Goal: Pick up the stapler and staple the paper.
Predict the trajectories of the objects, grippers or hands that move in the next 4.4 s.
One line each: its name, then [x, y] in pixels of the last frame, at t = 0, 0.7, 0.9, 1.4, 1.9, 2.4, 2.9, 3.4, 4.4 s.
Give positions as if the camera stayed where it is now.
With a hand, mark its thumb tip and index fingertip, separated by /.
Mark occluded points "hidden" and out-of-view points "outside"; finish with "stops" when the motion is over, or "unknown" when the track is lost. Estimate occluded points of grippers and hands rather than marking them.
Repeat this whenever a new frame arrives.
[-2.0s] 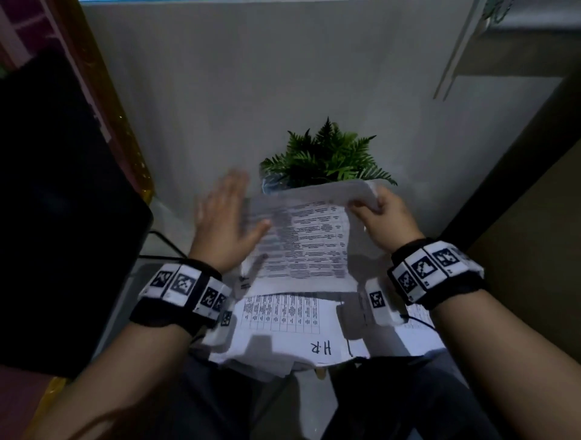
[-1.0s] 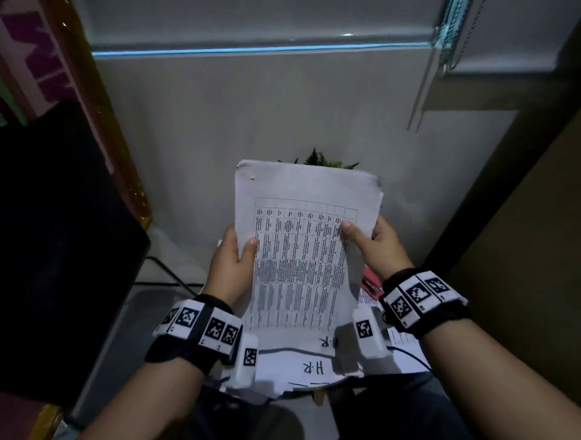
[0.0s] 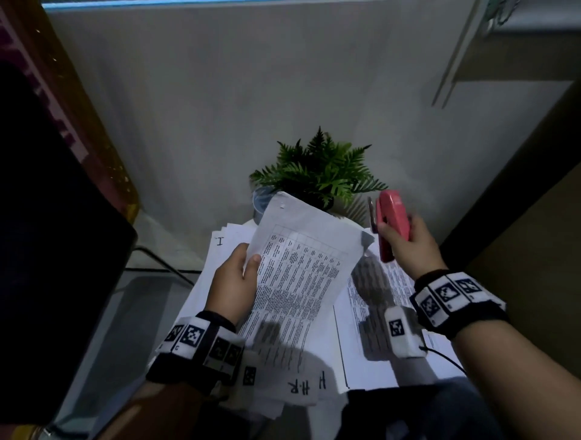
red stapler: [390, 222] [399, 197] [397, 198] [400, 197] [415, 291] [413, 288] [413, 284] [403, 282] [361, 285]
set of printed sheets marked HR: [295, 290] [312, 331] [308, 332] [318, 356] [296, 285] [370, 287] stops
set of printed sheets marked HR: [227, 272] [227, 272] [227, 272] [227, 272] [227, 272] [227, 272] [271, 306] [265, 301] [308, 318]
left hand: [257, 252]/[259, 255] [292, 274]/[293, 267] [300, 279]/[301, 274] [296, 281]/[298, 274] [228, 238]/[234, 238] [246, 289]/[244, 290] [241, 294]/[209, 275] [209, 274]/[210, 273] [258, 316]/[260, 281]
right hand: [382, 224]/[389, 214] [382, 165]/[391, 165] [380, 163]/[376, 174] [384, 155]/[374, 172] [402, 259]/[387, 263] [393, 270]/[398, 285] [395, 271]/[406, 285] [389, 264]/[397, 279] [341, 263]/[358, 282]

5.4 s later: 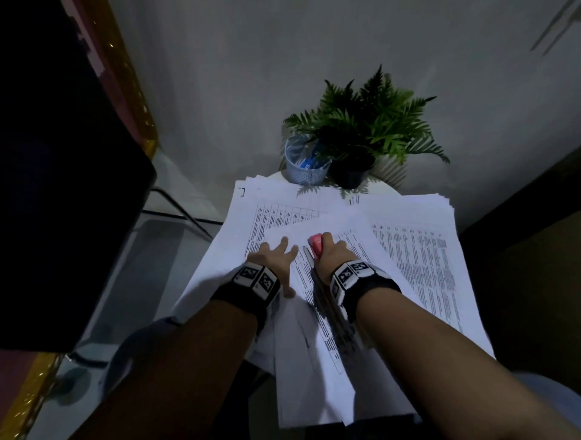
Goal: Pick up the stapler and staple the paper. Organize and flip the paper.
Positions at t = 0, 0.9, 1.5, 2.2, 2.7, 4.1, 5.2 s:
red stapler: [318, 251] [316, 242] [319, 245] [407, 251] hidden hidden [421, 268]
set of printed sheets marked HR: [331, 308] [335, 303] [337, 305] [353, 298] [367, 307] outside [448, 334]
left hand: [293, 295]/[297, 245] [292, 297]/[299, 242] [292, 295]/[299, 243] [291, 266]/[276, 232] [272, 206]/[276, 207] [295, 230]/[295, 224] [292, 219]/[284, 207]
right hand: [311, 256]/[322, 242] [312, 243]/[320, 234] [313, 248]/[323, 236] [402, 251]/[420, 239] [368, 224]/[371, 225] [389, 221]/[390, 231] [550, 277]/[548, 281]

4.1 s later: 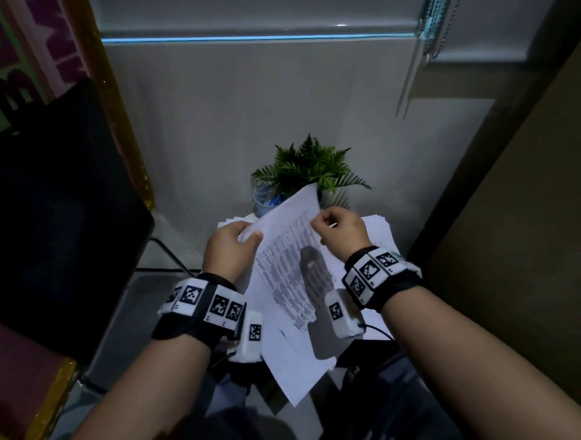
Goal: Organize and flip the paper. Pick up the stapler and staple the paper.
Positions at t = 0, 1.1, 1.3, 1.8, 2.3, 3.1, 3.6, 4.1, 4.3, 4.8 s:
red stapler: hidden [363, 265] [363, 265] [357, 262] [294, 263] [281, 259] [282, 259] [284, 260] [292, 258] hidden
set of printed sheets marked HR: [292, 277] [299, 268] [299, 271] [287, 286] [301, 302] [298, 302] [297, 303] [297, 303] [297, 304] [275, 262]
left hand: [256, 230]/[257, 229] [256, 229]/[252, 225] [253, 231]/[250, 228] [232, 265]/[243, 249] [256, 277]/[262, 263] [255, 276]/[266, 261] unknown
right hand: [314, 219]/[316, 226] [447, 255]/[449, 259] [406, 250]/[412, 250] [354, 261]/[372, 254] [295, 265]/[301, 257] [280, 263]/[287, 252] [281, 261]/[288, 254] [282, 260]/[290, 254] [290, 260]/[299, 252] [320, 236]/[330, 231]

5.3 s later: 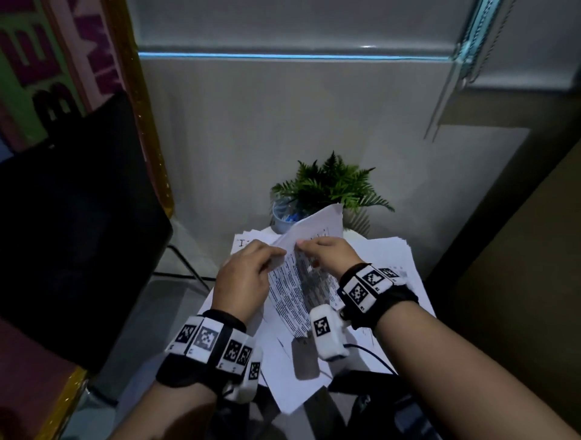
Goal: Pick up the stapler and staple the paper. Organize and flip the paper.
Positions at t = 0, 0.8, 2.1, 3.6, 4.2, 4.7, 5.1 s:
set of printed sheets marked HR: [302, 290] [306, 298] [305, 306] [302, 258] [302, 226] [296, 240] [306, 231]
left hand: [263, 268]/[285, 254] [268, 274]/[283, 274] [275, 253]/[268, 248] [287, 207]/[272, 223] [239, 206]/[245, 226] [249, 210]/[245, 231] [257, 229]/[253, 240]
right hand: [297, 242]/[298, 253] [307, 255]/[316, 267] [386, 245]/[386, 252] [329, 240]/[332, 228] [358, 204]/[365, 189] [343, 224]/[349, 211] [359, 220]/[362, 210]

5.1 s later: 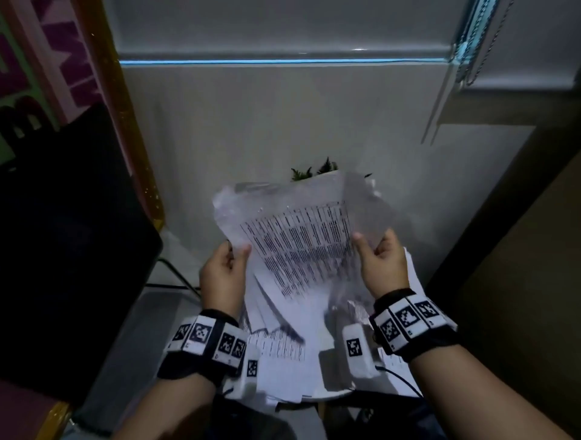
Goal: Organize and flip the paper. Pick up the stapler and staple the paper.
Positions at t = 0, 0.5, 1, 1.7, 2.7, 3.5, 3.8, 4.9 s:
red stapler: [373, 307] [373, 307] [373, 307] [373, 307] hidden [363, 287] [373, 259] [385, 254]
set of printed sheets marked HR: [300, 247] [302, 248] [301, 262] [295, 272] [302, 289] [305, 285] [305, 285] [271, 323]
left hand: [248, 246]/[244, 258] [258, 229]/[268, 223] [232, 244]/[190, 229] [235, 271]/[221, 259] [269, 253]/[248, 217] [308, 258]/[314, 245] [309, 258]/[316, 246] [326, 277]/[336, 256]
right hand: [355, 234]/[359, 223] [344, 221]/[395, 161] [360, 253]/[366, 237] [354, 257]/[369, 249] [334, 272]/[331, 263] [356, 298]/[371, 294] [368, 269]/[380, 264] [371, 224]/[367, 234]

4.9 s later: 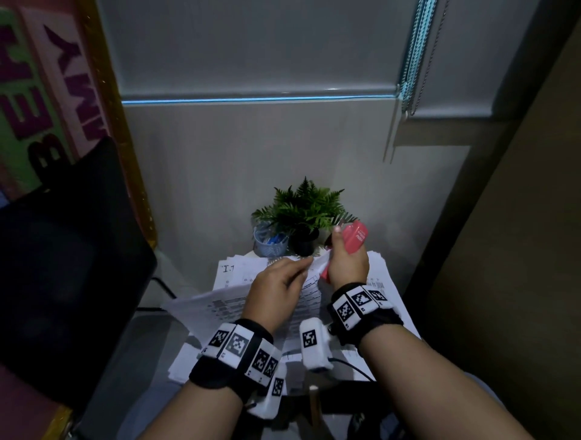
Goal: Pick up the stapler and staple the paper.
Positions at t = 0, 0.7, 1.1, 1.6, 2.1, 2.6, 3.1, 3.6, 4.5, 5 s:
red stapler: [347, 245] [380, 256] [363, 286] [387, 297] [374, 289] [319, 286] [337, 297] [293, 305] [284, 292] [280, 291]
set of printed sheets marked HR: [259, 299] [283, 261] [315, 285] [345, 283] stops
set of printed sheets with tables: [272, 352] [272, 352] [272, 352] [272, 352] [269, 312] [271, 275] [299, 326] [307, 335] [306, 339] [304, 339]
left hand: [304, 270]/[311, 253] [239, 234]/[236, 232] [276, 266]/[268, 262] [249, 304]/[230, 301] [236, 299]/[227, 300] [230, 277]/[236, 264] [265, 325]/[266, 300] [271, 328]/[272, 317] [272, 332]/[278, 300] [273, 334]/[277, 300]
right hand: [339, 226]/[338, 237] [378, 229]/[368, 242] [352, 270]/[352, 285] [376, 290]/[383, 302] [361, 275]/[372, 295] [309, 268]/[308, 280] [324, 285]/[336, 300] [291, 310]/[303, 302] [282, 297]/[291, 291] [279, 294]/[286, 290]

